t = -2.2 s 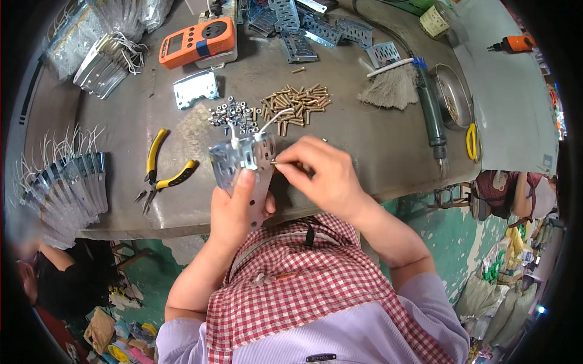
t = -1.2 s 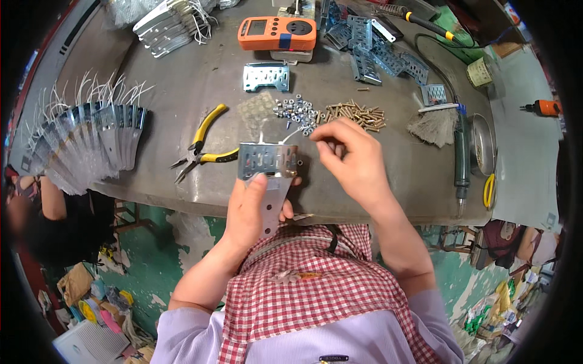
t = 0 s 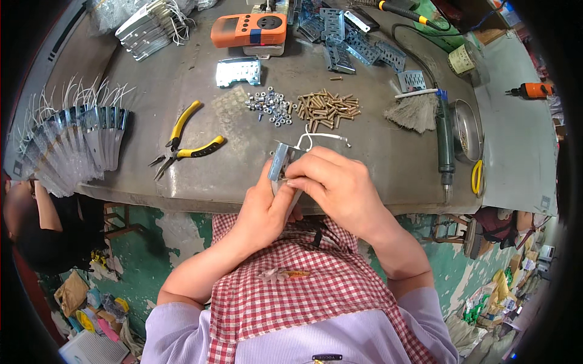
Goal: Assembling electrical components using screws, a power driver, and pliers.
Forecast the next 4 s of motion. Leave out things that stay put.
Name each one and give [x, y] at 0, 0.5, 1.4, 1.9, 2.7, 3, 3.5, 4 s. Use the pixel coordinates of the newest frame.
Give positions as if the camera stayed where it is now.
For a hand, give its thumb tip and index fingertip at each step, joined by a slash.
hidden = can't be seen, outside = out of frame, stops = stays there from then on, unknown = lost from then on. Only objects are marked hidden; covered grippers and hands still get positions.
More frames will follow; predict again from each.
wired metal plate assembly with perforated bracket: [280, 169] [302, 162] [320, 178] [323, 180] stops
dark green power screwdriver: [445, 142] [445, 142] [412, 185] [407, 186] stops
brass screw: [284, 180] [303, 181] [330, 182] hidden hidden hidden hidden hidden
left hand: [291, 181]/[287, 160] [307, 184]/[294, 151] [324, 194]/[310, 147] [328, 199]/[314, 146] [306, 188]/[307, 180] [306, 189]/[307, 179] [303, 189]/[303, 175] [306, 191]/[307, 181]
right hand: [299, 185]/[295, 172] [305, 175]/[317, 167] [452, 182]/[441, 160] [445, 183]/[436, 163] [439, 182]/[428, 163] stops

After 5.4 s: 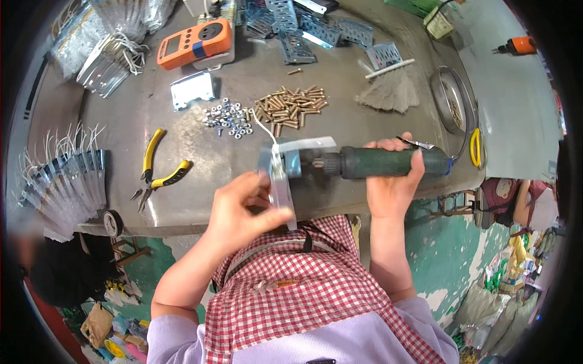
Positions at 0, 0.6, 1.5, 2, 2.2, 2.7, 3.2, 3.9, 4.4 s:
dark green power screwdriver: [383, 163] [381, 179] [377, 176] [377, 177] [377, 177] [378, 180] [377, 178] [379, 173] [379, 173]
yellow-handled pliers: [158, 173] [158, 173] [158, 173] [158, 173] [158, 173] [158, 173] [194, 170] [227, 161] [221, 186]
left hand: [287, 212]/[273, 171] [297, 239]/[279, 185] [204, 143]/[202, 127] [247, 191]/[247, 184] [264, 206]/[267, 194] [212, 179]/[189, 151] [233, 182]/[232, 145] [283, 174]/[279, 139] [264, 202]/[255, 155]
right hand: [422, 151]/[411, 134] [422, 168]/[407, 146] [418, 168]/[402, 142] [418, 167]/[401, 143] [419, 167]/[404, 146] [419, 171]/[404, 147] [419, 168]/[403, 144] [422, 171]/[411, 147] [423, 165]/[408, 140]

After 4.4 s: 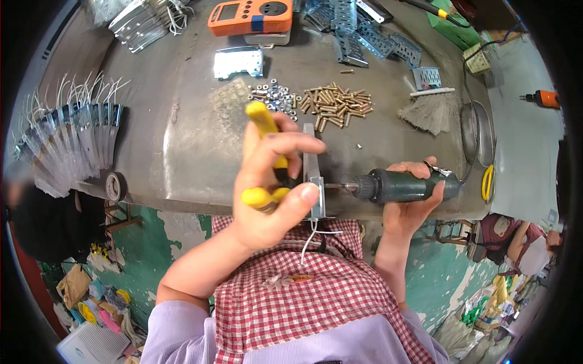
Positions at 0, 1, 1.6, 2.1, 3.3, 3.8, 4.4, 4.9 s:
wired metal plate assembly with perforated bracket: [313, 180] [313, 180] [313, 180] [251, 133] hidden hidden hidden hidden
tapered metal plate with white wires: hidden hidden hidden hidden [138, 18] [295, 173] [271, 184] [264, 175]
perforated blue metal bracket: [351, 50] [351, 50] [351, 50] [351, 50] [336, 212] [305, 195] [269, 157] [259, 147]
dark green power screwdriver: [403, 186] [399, 198] [405, 192] [452, 115] [456, 130] stops
yellow-handled pliers: [271, 168] [266, 155] [186, 147] [198, 157] stops
brass screw: hidden hidden hidden hidden hidden hidden [322, 128] [295, 156]
left hand: [315, 193]/[311, 143] [294, 167]/[295, 152] [217, 142]/[210, 101] [284, 162]/[283, 126] [140, 22]/[135, 6] [289, 191]/[290, 162] [277, 177]/[292, 171] [258, 163]/[285, 166]
right hand: [445, 186]/[435, 160] [434, 195]/[425, 174] [441, 189]/[432, 164] [449, 101]/[473, 90] [352, 224]/[347, 200] [320, 200]/[325, 152] [335, 142]/[332, 131] [310, 167]/[313, 158]

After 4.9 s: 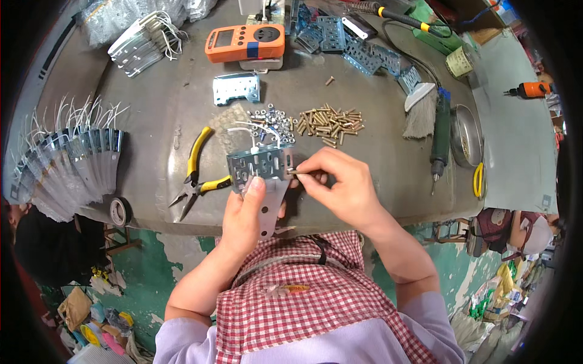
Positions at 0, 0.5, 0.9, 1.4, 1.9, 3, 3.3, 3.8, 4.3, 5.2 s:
tapered metal plate with white wires: [266, 191] [248, 196] [259, 205] [265, 184] [304, 182] [295, 201] [308, 202] stops
perforated blue metal bracket: [261, 166] [243, 171] [259, 175] [264, 175] [302, 178] [296, 184] [310, 185] stops
dark green power screwdriver: [441, 134] [441, 134] [441, 134] [441, 134] [441, 134] [441, 134] [439, 129] [409, 194] stops
brass screw: [293, 172] [280, 183] [283, 188] hidden hidden hidden hidden hidden hidden hidden
brass screw: hidden hidden hidden [269, 191] hidden hidden hidden [324, 199] stops
left hand: [260, 180]/[284, 181] [229, 199]/[264, 180] [252, 189]/[275, 186] [272, 196]/[280, 182] [304, 199]/[293, 163] [297, 222]/[279, 181] [307, 215]/[295, 164] [316, 211]/[301, 164] stops
right hand: [307, 181]/[309, 172] [296, 189]/[298, 154] [324, 204]/[316, 196] [274, 195]/[280, 186] [314, 192]/[318, 188] [330, 194]/[337, 186] [432, 137]/[452, 121] [447, 185]/[432, 162] [448, 189]/[435, 167] [449, 193]/[439, 169]

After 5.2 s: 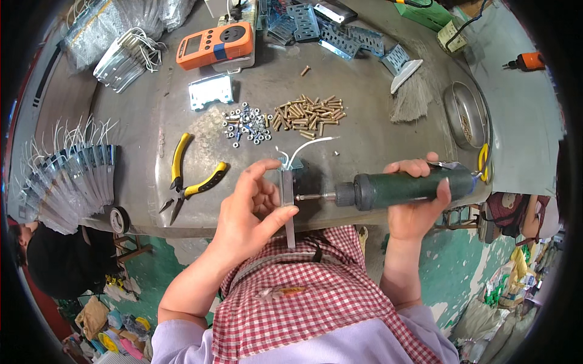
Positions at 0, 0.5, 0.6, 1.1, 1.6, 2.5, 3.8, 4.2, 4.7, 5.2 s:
tapered metal plate with white wires: [288, 202] [291, 203] [291, 203] [291, 203] [291, 203] [285, 202] [301, 191] stops
perforated blue metal bracket: [287, 184] [291, 184] [291, 184] [291, 184] [291, 184] [281, 180] [299, 213] stops
dark green power screwdriver: [404, 188] [388, 185] [388, 186] [389, 186] [389, 188] [393, 179] [390, 193] [392, 192] stops
left hand: [292, 211]/[273, 166] [229, 153]/[225, 141] [237, 149]/[237, 141] [278, 206]/[279, 193] [278, 205]/[277, 197] [285, 204]/[275, 183] [303, 243]/[292, 182] [224, 134]/[221, 130] [226, 139]/[228, 128] [281, 210]/[282, 198]
right hand: [448, 182]/[435, 154] [430, 174]/[415, 151] [430, 174]/[415, 151] [435, 178]/[420, 154] [434, 180]/[421, 158] [426, 174]/[417, 153] [435, 188]/[422, 162] [434, 185]/[420, 159] [434, 184]/[419, 160] [436, 189]/[421, 165]

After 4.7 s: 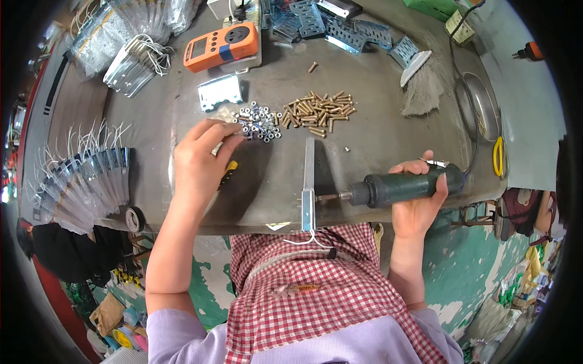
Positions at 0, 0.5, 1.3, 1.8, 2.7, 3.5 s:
yellow-handled pliers: [223, 173] [223, 173] [201, 169] [257, 169] [265, 176] [289, 165]
left hand: [236, 137]/[237, 127] [291, 206]/[292, 194] [212, 181]/[199, 165] [301, 206]/[288, 142] [315, 191]/[306, 166] [335, 183]/[320, 132]
right hand: [446, 179]/[431, 153] [448, 184]/[433, 158] [449, 183]/[434, 157] [447, 178]/[432, 154] [456, 186]/[444, 162] [453, 184]/[443, 156]

